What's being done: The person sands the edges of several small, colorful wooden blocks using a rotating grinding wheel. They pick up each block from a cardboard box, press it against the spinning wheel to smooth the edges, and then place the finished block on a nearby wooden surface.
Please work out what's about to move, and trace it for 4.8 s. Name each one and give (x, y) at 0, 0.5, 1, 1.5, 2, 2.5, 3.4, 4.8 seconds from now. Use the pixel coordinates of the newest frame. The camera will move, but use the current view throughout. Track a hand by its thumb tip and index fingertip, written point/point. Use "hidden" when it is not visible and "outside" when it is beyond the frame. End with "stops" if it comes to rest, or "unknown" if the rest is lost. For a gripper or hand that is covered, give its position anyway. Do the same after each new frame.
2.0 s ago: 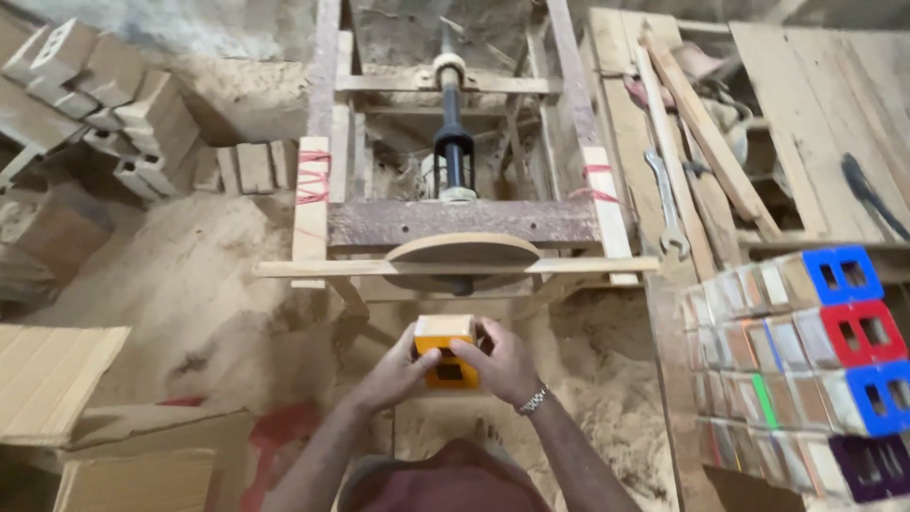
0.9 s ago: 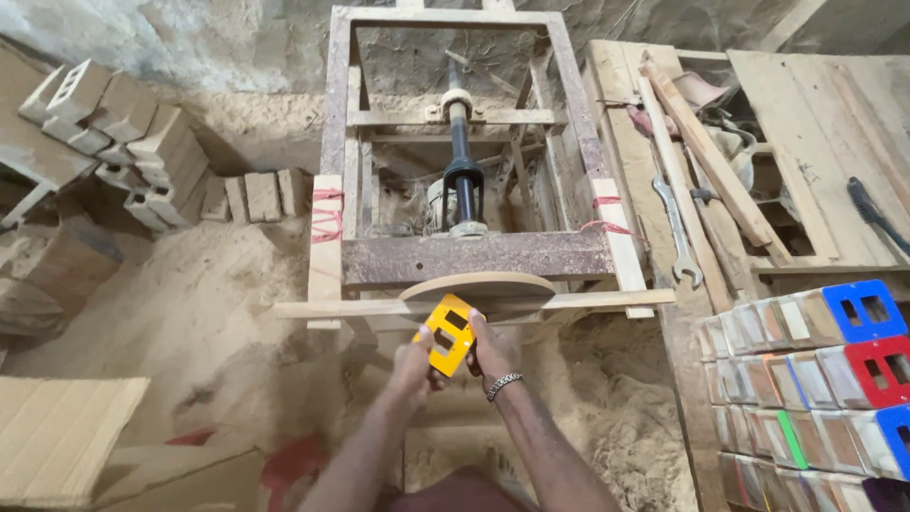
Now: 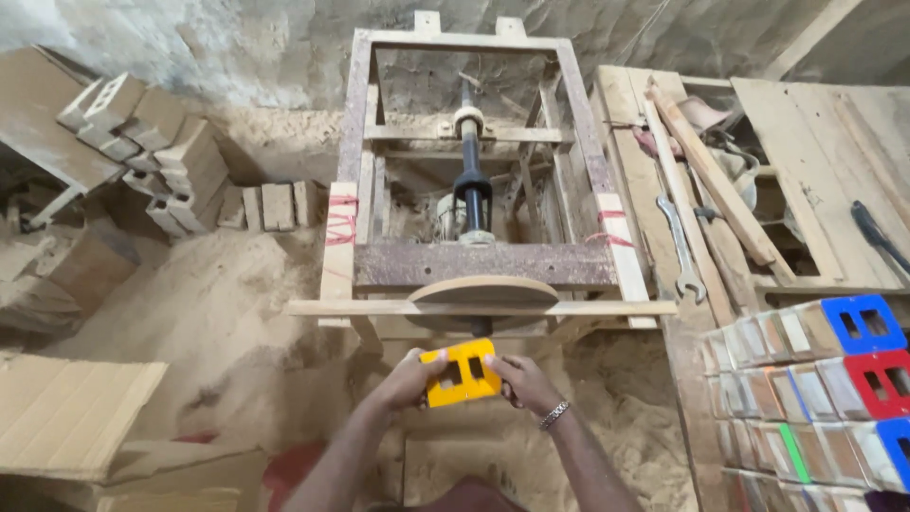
yellow-faced wooden block: (461, 373) (474, 323) (467, 328) (473, 331) (475, 345) (463, 330) (467, 329) outside
left hand: (450, 343)/(450, 358) (452, 326)/(473, 339) (453, 315)/(466, 336) (458, 313)/(470, 334) (462, 350)/(463, 360) (443, 334)/(468, 345) (451, 324)/(460, 340) (480, 463)/(475, 455)
right hand: (485, 348)/(481, 367) (497, 312)/(486, 330) (494, 331)/(478, 352) (498, 329)/(484, 352) (498, 328)/(486, 343) (481, 303)/(479, 330) (497, 323)/(476, 338) outside

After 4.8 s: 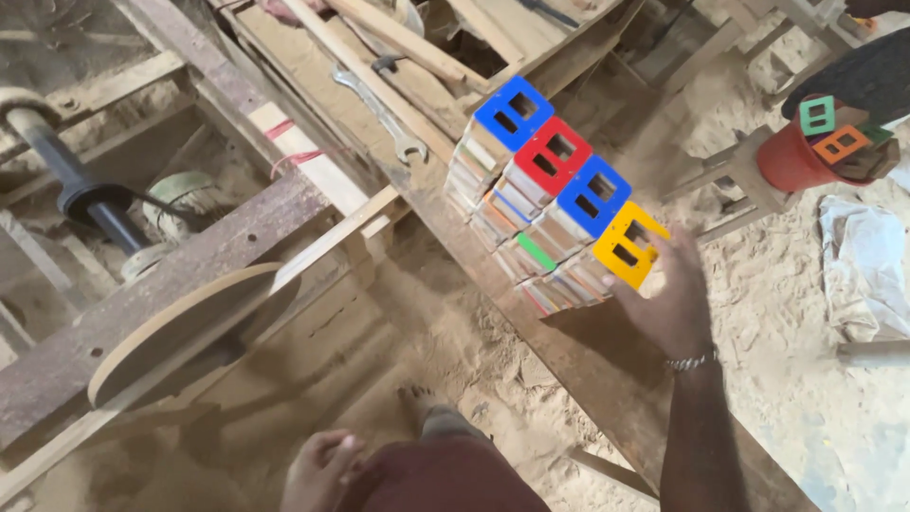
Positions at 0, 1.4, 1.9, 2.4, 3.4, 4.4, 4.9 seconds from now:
yellow-faced wooden block: (631, 245) hidden hidden hidden (599, 253) stops
orange-faced wooden block: hidden outside outside (257, 452) (259, 327) (201, 401) (262, 346)
left hand: (348, 445)/(346, 439) outside outside (229, 493)/(251, 466) (248, 344)/(269, 346) (188, 415)/(220, 414) (248, 355)/(273, 359)
right hand: (609, 277)/(652, 231) (291, 435)/(291, 407) (231, 505)/outside (290, 432)/(275, 415) (272, 303)/(269, 329) (204, 387)/(215, 414) (262, 328)/(278, 353)

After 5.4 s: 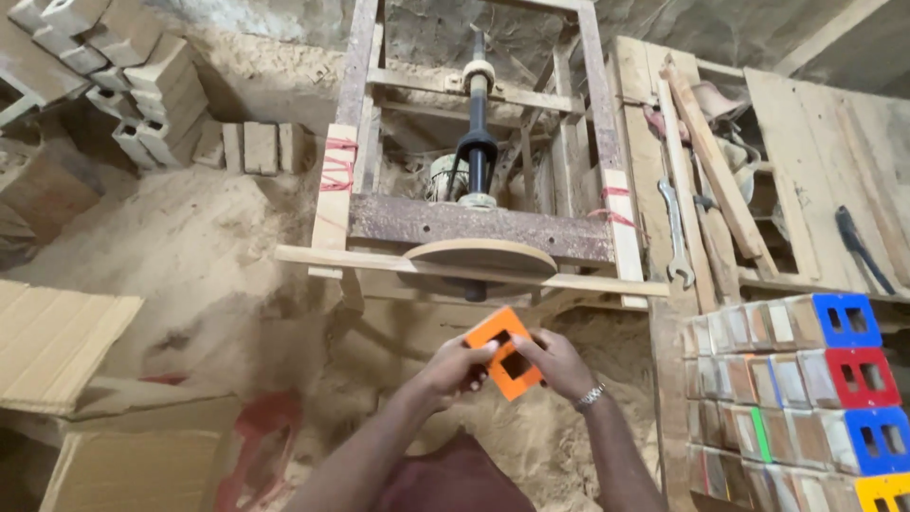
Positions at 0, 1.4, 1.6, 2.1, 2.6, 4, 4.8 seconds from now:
orange-faced wooden block: (506, 353) (533, 357) (491, 370) (462, 299) (524, 301) (466, 303) (459, 334)
left hand: (492, 339)/(495, 346) (509, 360)/(483, 345) (476, 376)/(475, 370) (450, 298)/(454, 321) (512, 300)/(515, 321) (453, 282)/(467, 302) (457, 303)/(454, 303)
right hand: (520, 337)/(519, 346) (552, 347)/(552, 352) (508, 351)/(510, 359) (480, 287)/(466, 314) (545, 290)/(529, 314) (491, 306)/(474, 323) (486, 314)/(471, 321)

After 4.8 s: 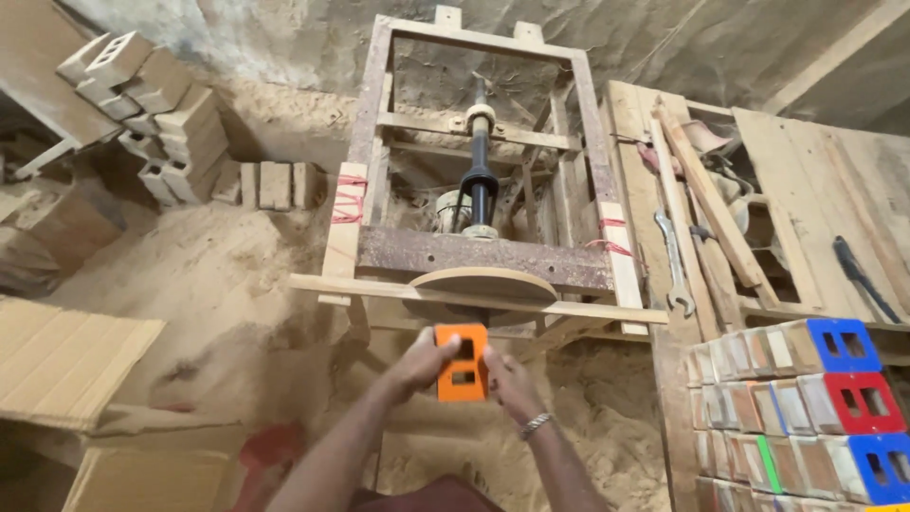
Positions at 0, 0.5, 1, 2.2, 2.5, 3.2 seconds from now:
orange-faced wooden block: (461, 361) (456, 334) (458, 325) (479, 353) (470, 318) (475, 326)
left hand: (459, 331)/(456, 331) (430, 343)/(443, 352) (435, 324)/(456, 341) (457, 347)/(454, 360) (452, 316)/(471, 327) (458, 317)/(477, 332)
right hand: (487, 342)/(472, 348) (481, 317)/(475, 331) (481, 304)/(480, 331) (502, 339)/(485, 350) (496, 306)/(485, 327) (499, 317)/(487, 339)

